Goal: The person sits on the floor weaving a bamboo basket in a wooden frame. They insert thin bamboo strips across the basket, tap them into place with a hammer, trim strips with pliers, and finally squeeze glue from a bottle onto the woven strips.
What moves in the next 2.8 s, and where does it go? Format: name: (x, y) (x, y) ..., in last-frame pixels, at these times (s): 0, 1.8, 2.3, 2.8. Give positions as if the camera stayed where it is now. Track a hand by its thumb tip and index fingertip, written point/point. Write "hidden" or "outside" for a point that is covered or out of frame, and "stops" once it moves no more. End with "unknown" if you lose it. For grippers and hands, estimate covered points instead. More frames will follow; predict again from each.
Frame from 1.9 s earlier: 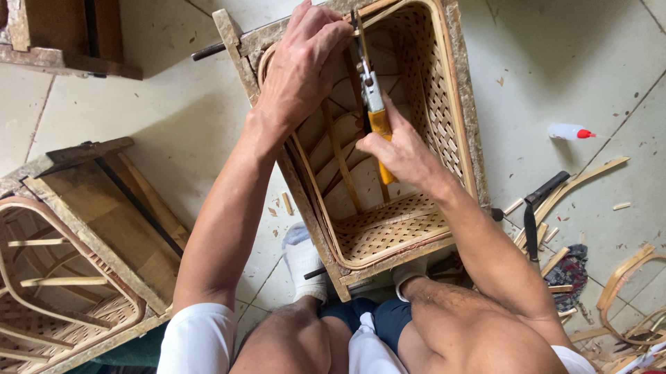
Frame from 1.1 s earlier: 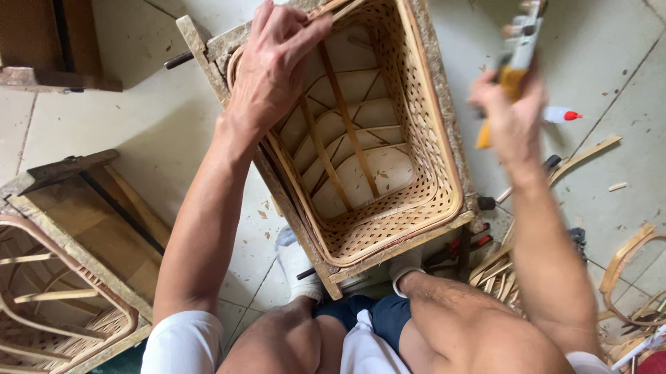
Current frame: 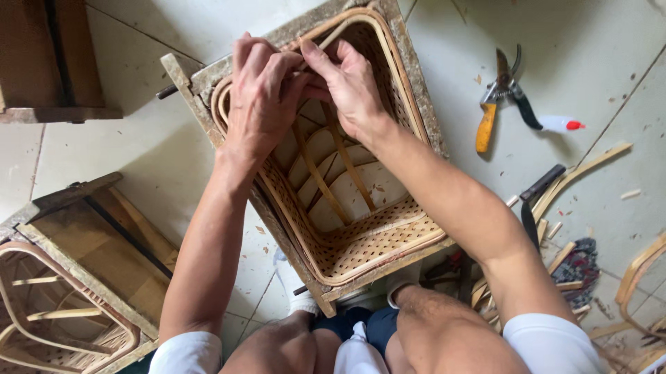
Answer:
left hand: (305, 77)/(300, 60) (297, 66)/(296, 65) unknown
right hand: (309, 47)/(309, 50) (405, 130)/(408, 113) (397, 274)/(385, 242) (350, 279)/(328, 259)

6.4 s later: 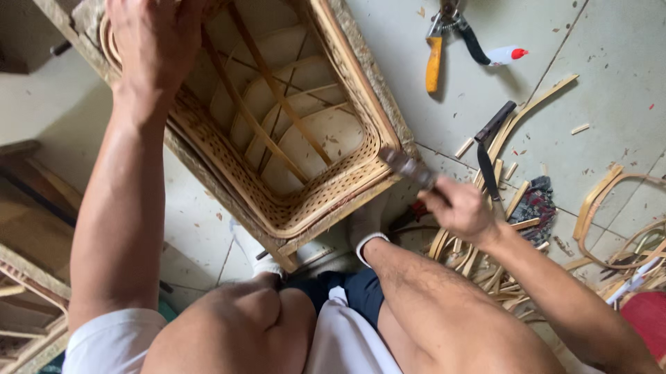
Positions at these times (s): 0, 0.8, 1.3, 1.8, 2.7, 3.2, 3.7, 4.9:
ball-peen hammer: (421, 177) (366, 14) outside (394, 54) (387, 82) stops
woven bamboo basket in wooden frame: (265, 99) (266, 97) (272, 94) (277, 102) (282, 95) (273, 98) (268, 102) (263, 106)
left hand: outside (207, 1)/(199, 4) outside (223, 6)/(212, 13) (224, 6)/outside (214, 8)/outside (214, 15)/(201, 13) outside
right hand: (421, 196)/(422, 179) outside outside (370, 49)/(365, 13) (152, 75)/(161, 63) (187, 129)/(193, 109) (193, 158)/(186, 150) (181, 118)/(183, 103)

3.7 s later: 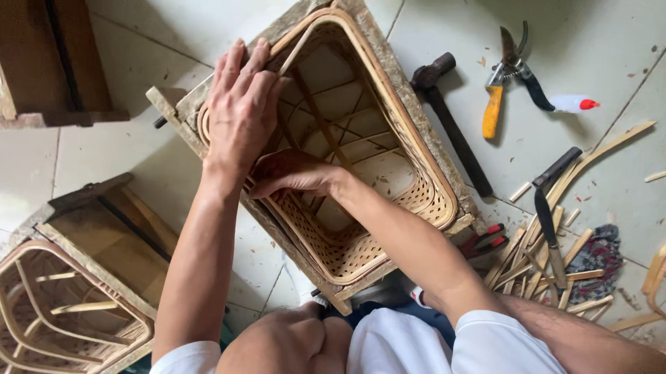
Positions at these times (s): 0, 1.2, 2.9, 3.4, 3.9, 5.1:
woven bamboo basket in wooden frame: (328, 148) (324, 154) hidden hidden (315, 152) (330, 154)
arched bamboo strip: hidden hidden hidden (485, 279) (491, 277) (408, 157)
left hand: (287, 74)/(276, 73) (281, 59)/(259, 38) unknown
right hand: (257, 197)/(251, 187) (253, 166)/(252, 148) (660, 199)/(656, 203) (501, 269)/(513, 286) (501, 263)/(510, 256) (351, 61)/(352, 84)

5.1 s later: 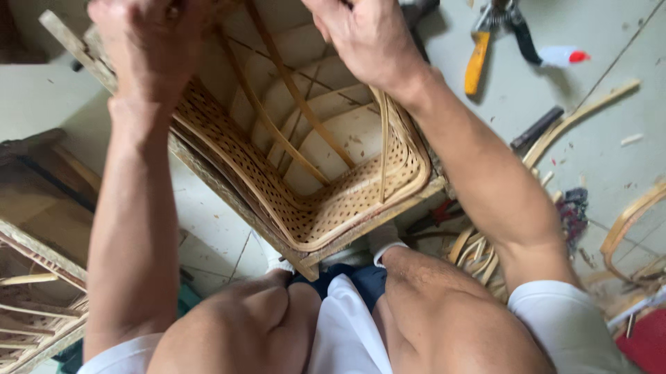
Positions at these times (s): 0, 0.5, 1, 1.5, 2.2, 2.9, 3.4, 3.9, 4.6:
ball-peen hammer: (419, 21) (419, 21) (419, 21) (419, 21) (419, 21) (577, 128) (242, 231) (229, 212) (154, 135)
woven bamboo basket in wooden frame: (297, 109) (286, 101) (285, 107) (265, 105) (243, 104) (269, 114) (291, 123) (292, 125) (282, 117)
arched bamboo strip: (383, 114) (367, 96) (369, 102) (332, 90) (276, 70) stops
left hand: outside outside (196, 16)/outside unknown
right hand: outside/(319, 21) (266, 9)/outside (268, 20)/(259, 8) unknown

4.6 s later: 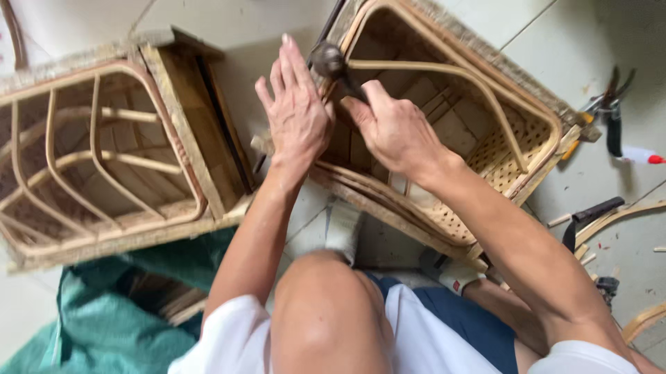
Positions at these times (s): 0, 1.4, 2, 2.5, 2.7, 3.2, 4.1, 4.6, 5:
ball-peen hammer: (354, 88) (369, 54) (321, 206) (311, 161) (307, 165) (382, 204) (370, 127) (350, 76) (434, 103)
woven bamboo basket in wooden frame: (432, 119) (435, 129) (430, 129) (432, 129) (434, 131) (431, 144) (435, 139) (436, 133) (432, 132)
left hand: (326, 99)/(283, 43) (331, 96)/(308, 77) (327, 81)/(301, 59) (329, 90)/(299, 76) (329, 85)/(300, 68) (305, 113)/(282, 92) (314, 107)/(288, 66) (326, 93)/(304, 61) (330, 90)/(309, 72)
right hand: (347, 103)/(360, 100) (374, 60)/(370, 62) (326, 213)/(331, 183) (307, 178)/(322, 163) (306, 179)/(319, 163) (396, 152)/(366, 163) (372, 135)/(355, 144) (362, 86)/(357, 86) (413, 23)/(408, 26)

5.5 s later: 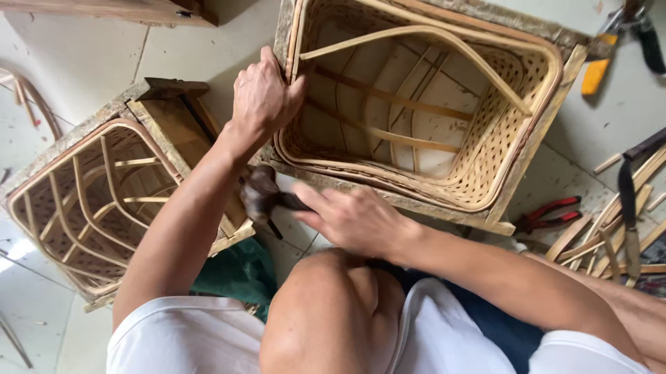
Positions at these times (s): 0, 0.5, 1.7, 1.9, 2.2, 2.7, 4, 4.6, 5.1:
ball-peen hammer: (297, 202) (283, 188) (533, 190) (527, 204) (574, 173) (559, 61) (532, 162) stops
woven bamboo basket in wooden frame: (414, 99) (415, 104) (372, 98) (369, 95) (370, 94) (379, 98) (323, 98) (333, 84) hidden
left hand: (300, 77)/(272, 70) (305, 89)/(267, 97) (395, 211)/(410, 161) (389, 208)/(403, 171) (386, 206)/(405, 173) (448, 56)/outside (236, 119)/(233, 121) (232, 113)/(228, 116) unknown
right hand: (305, 211)/(305, 184) (285, 198)/(291, 170) (543, 206)/(539, 186) (535, 215)/(534, 197) (574, 178)/(561, 177) (563, 25)/(541, 50) (664, 137)/outside (577, 249)/(574, 242) outside

